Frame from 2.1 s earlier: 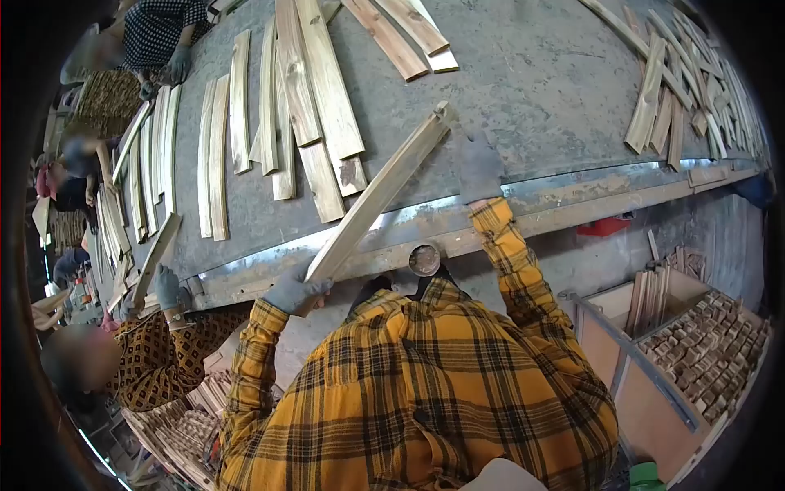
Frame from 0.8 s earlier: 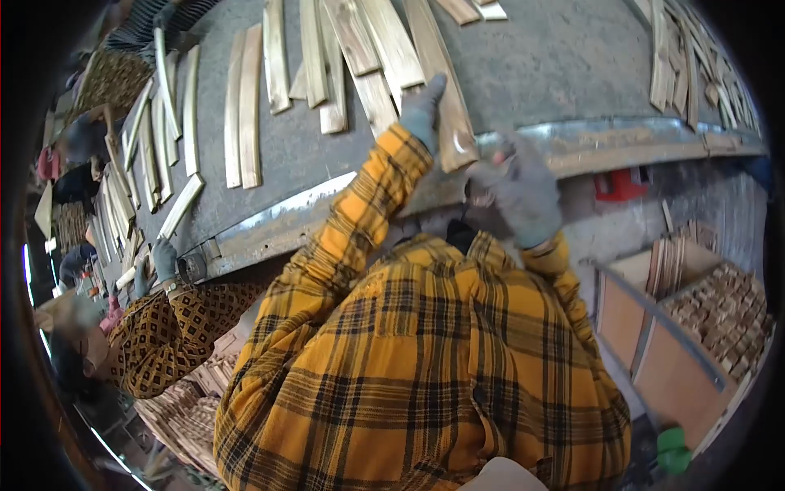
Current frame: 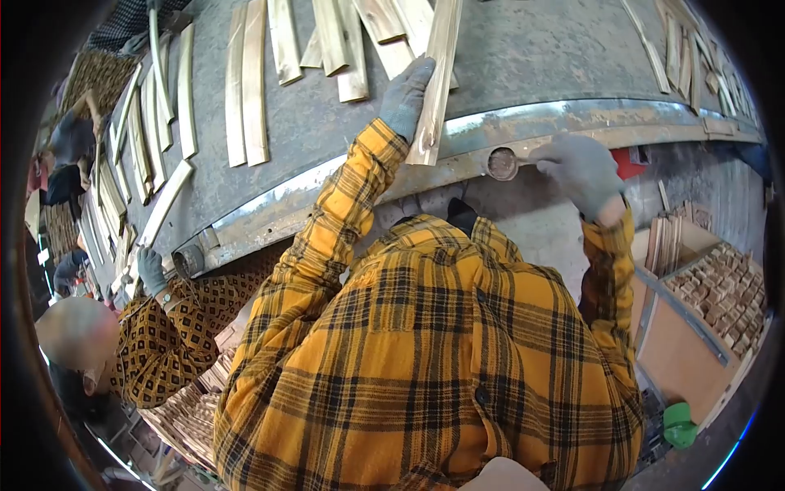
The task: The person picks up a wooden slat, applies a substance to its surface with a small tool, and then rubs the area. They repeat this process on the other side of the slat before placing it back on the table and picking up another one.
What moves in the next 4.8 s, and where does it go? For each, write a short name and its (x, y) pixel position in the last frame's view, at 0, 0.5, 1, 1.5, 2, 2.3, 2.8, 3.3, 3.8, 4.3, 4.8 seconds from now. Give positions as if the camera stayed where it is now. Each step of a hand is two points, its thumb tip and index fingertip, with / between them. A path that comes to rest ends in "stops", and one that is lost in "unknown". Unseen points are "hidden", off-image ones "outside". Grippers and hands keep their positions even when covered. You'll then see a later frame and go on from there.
tan wooden slat with patched end: (439, 71) (446, 45) (449, 35) (461, 37) (469, 41) (477, 45) (477, 49) (470, 56) (476, 51) (489, 48) (481, 58)
small metal putty knife: (530, 162) (471, 135) (477, 120) (472, 115) (478, 141) (481, 129) (485, 149) (486, 160) (505, 166) (493, 123) (454, 193)
left hand: (428, 60)/(436, 64) (432, 38)/(451, 61) (434, 38)/(453, 53) (445, 37)/(462, 56) (451, 45)/(470, 58) (458, 52)/(476, 60) (473, 60)/(473, 48) (473, 61)/(468, 47) (473, 59)/(469, 44) (478, 56)/(482, 53) (463, 59)/(480, 72)
right hand: (544, 164)/(542, 151) (491, 153)/(475, 131) (507, 145)/(503, 126) (493, 138)/(489, 123) (507, 162)/(495, 139) (507, 155)/(500, 136) (514, 171)/(505, 156) (524, 181)/(504, 162) (528, 181)/(515, 162) (522, 146)/(518, 129) (484, 203)/(471, 192)

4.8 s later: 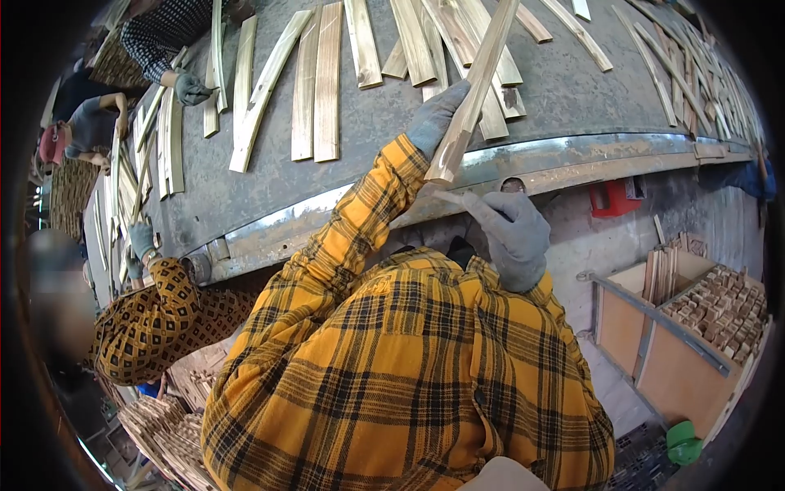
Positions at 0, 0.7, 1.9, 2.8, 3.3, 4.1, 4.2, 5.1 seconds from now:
tan wooden slat with patched end: (478, 83) (558, 106) (517, 88) (518, 122) (518, 116) (527, 122) (527, 118) (670, 85)
small metal putty knife: (454, 199) (619, 133) (590, 116) (567, 123) (566, 142) (568, 116) (563, 131) (670, 83)
wide pale wooden slat with a knot: (505, 64) (505, 64) (505, 64) (505, 64) (505, 64) (505, 64) (505, 64) (472, 28)
left hand: (463, 84)/(477, 97) (579, 120)/(575, 105) (584, 120)/(569, 109) (560, 186)/(538, 150) (548, 188)/(530, 144) (571, 178)/(559, 154) (570, 168)/(563, 153) (508, 92)/(482, 67)
right hand: (480, 209)/(470, 196) (598, 137)/(593, 134) (588, 126)/(581, 122) (579, 138)/(570, 118) (586, 153)/(574, 139) (584, 134)/(574, 118) (587, 141)/(578, 126) (661, 86)/(669, 88)

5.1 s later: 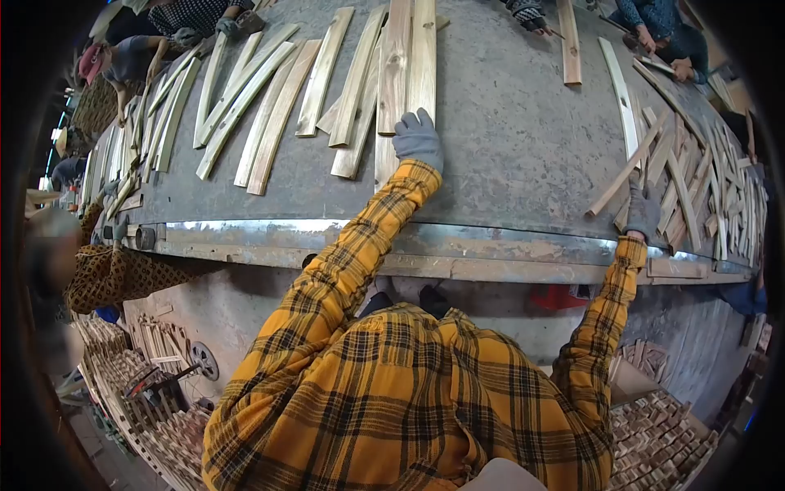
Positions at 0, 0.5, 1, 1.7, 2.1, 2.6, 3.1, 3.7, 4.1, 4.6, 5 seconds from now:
small metal putty knife: (644, 176) (510, 164) (526, 192) (500, 151) (512, 143) (529, 132) (497, 137) (457, 144) (487, 148) (525, 155) (491, 148)
wide pale wooden slat with a knot: (422, 68) (488, 118) (481, 179) (473, 181) (469, 169) (533, 128) stops
wooden slat with chalk squiggle: (385, 153) (385, 153) (385, 153) (385, 153) (385, 153) (381, 111) (503, 103) (464, 84) stops
wooden slat with dark blotch: (420, 111) (420, 111) (420, 111) (420, 111) (420, 111) (420, 111) (420, 111) (424, 130) (444, 149) (480, 116) (478, 127)
whitish wooden slat: hidden hidden hidden hidden hidden hidden (391, 107) (391, 107) (391, 107) (391, 75) (385, 140)
left hand: (438, 144)/(417, 112) (475, 229)/(467, 191) (426, 276)/(419, 223) (402, 275)/(401, 221) (425, 270)/(405, 221) (400, 193)/(372, 167) (405, 185)/(387, 166) (414, 202)/(419, 198) (394, 183)/(398, 188) (407, 158)/(387, 129) (394, 221)/(414, 204)
right hand: (630, 177)/(642, 181) (487, 175)/(478, 180) (521, 197)/(520, 191) (505, 173)/(504, 161) (479, 187)/(486, 182) (513, 138)/(520, 139) (499, 141)/(528, 147) (436, 165)/(433, 162) (458, 174)/(453, 178) (494, 169)/(491, 166) (418, 164)/(416, 167)

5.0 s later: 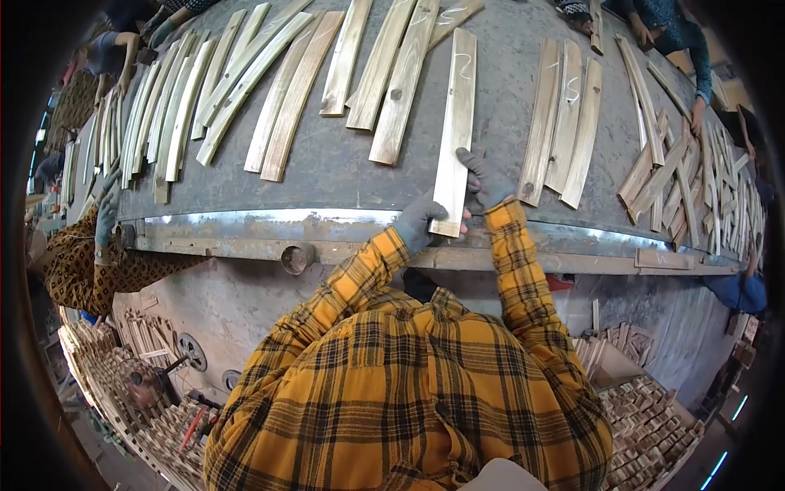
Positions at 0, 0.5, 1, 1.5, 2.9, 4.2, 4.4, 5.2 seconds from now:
small metal putty knife: (536, 145) (497, 135) (457, 127) hidden (349, 238) (432, 156) (441, 151) (413, 175)
whitish wooden slat: (456, 133) (538, 127) (562, 148) stops
knotty wooden slat: (404, 80) (406, 71) (396, 113) (422, 141) (263, 209) (353, 212) (347, 211) (393, 198)
left hand: (444, 213)/(458, 194) (407, 154)/(379, 120) (394, 218)/(395, 190) (397, 213)/(409, 216) (272, 268)/(268, 240) (283, 266)/(292, 255) (284, 266)/(291, 250) (339, 248)/(346, 228)
right hand: (463, 154)/(459, 156) (543, 152)/(547, 146) (445, 141)/(443, 150) (418, 170)/(424, 154) (359, 239)/(359, 232) (447, 173)/(441, 156) (451, 166)/(447, 150) (426, 195)/(428, 179)

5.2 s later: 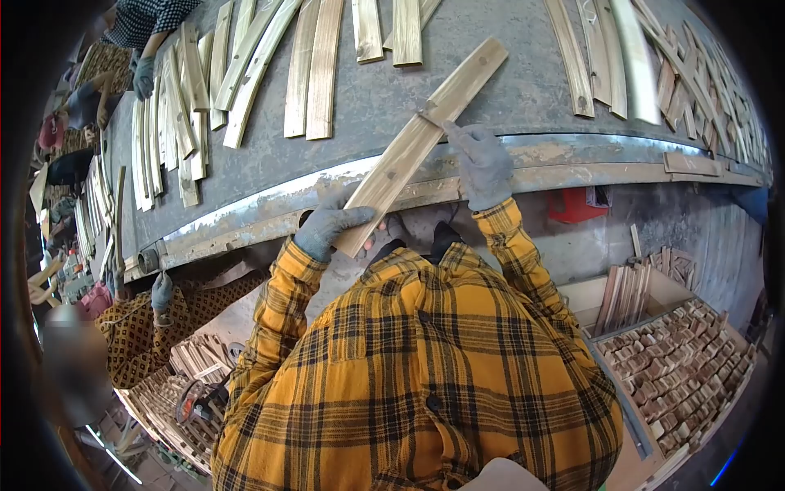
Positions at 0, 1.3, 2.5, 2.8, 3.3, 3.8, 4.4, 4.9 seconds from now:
small metal putty knife: (434, 119) (460, 40) (453, 31) (428, 65) (367, 163) (303, 200) (244, 244) (240, 245)
knotty wooden slat: (417, 141) (567, 38) hidden hidden hidden hidden hidden hidden
pale yellowish wooden slat: (406, 31) (403, 23) (537, 50) stops
pale wooden slat with knotted end: (365, 28) (365, 28) outside (362, 34) (271, 114) (218, 166) (199, 218) (188, 234)
left hand: (373, 209)/(378, 189) (428, 120)/(437, 98) (384, 32)/(353, 34) (419, 59)/(414, 65) (329, 52)/(349, 59) (261, 105)/(277, 102) (213, 164)/(227, 162) (202, 179)/(218, 173)
right hand: (454, 137)/(451, 119) (449, 59)/(448, 52) (439, 45)/(443, 45) (433, 111)/(427, 98) (390, 179)/(374, 155) (337, 212)/(314, 204) (270, 239)/(249, 243) (264, 245)/(240, 246)

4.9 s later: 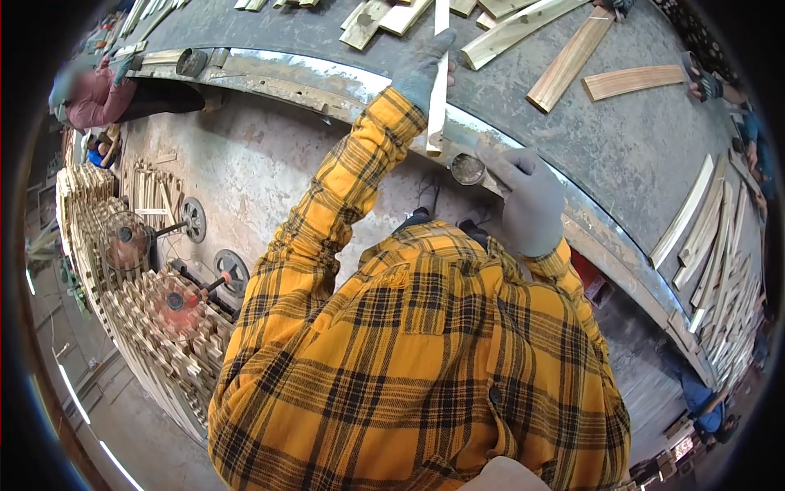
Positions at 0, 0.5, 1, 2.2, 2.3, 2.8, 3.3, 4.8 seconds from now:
small metal putty knife: (466, 144) (501, 163) hidden (528, 164) (534, 168) (537, 149) (522, 175) (552, 166)
pale wooden slat with knotted end: (439, 74) (455, 69) (425, 84) (532, 67) (530, 66) (536, 73) hidden (580, 83)
left hand: (453, 37)/(451, 46) (457, 26)/(471, 44) (440, 49)/(422, 27) (549, 40)/(535, 49) (546, 42)/(532, 49) (554, 53)/(526, 37) unknown
right hand: (492, 170)/(480, 150) (519, 176)/(510, 159) (492, 185)/(491, 181) (555, 195)/(546, 174) (556, 198)/(550, 178) (567, 182)/(561, 158) (558, 198)/(545, 181) (560, 196)/(569, 175)

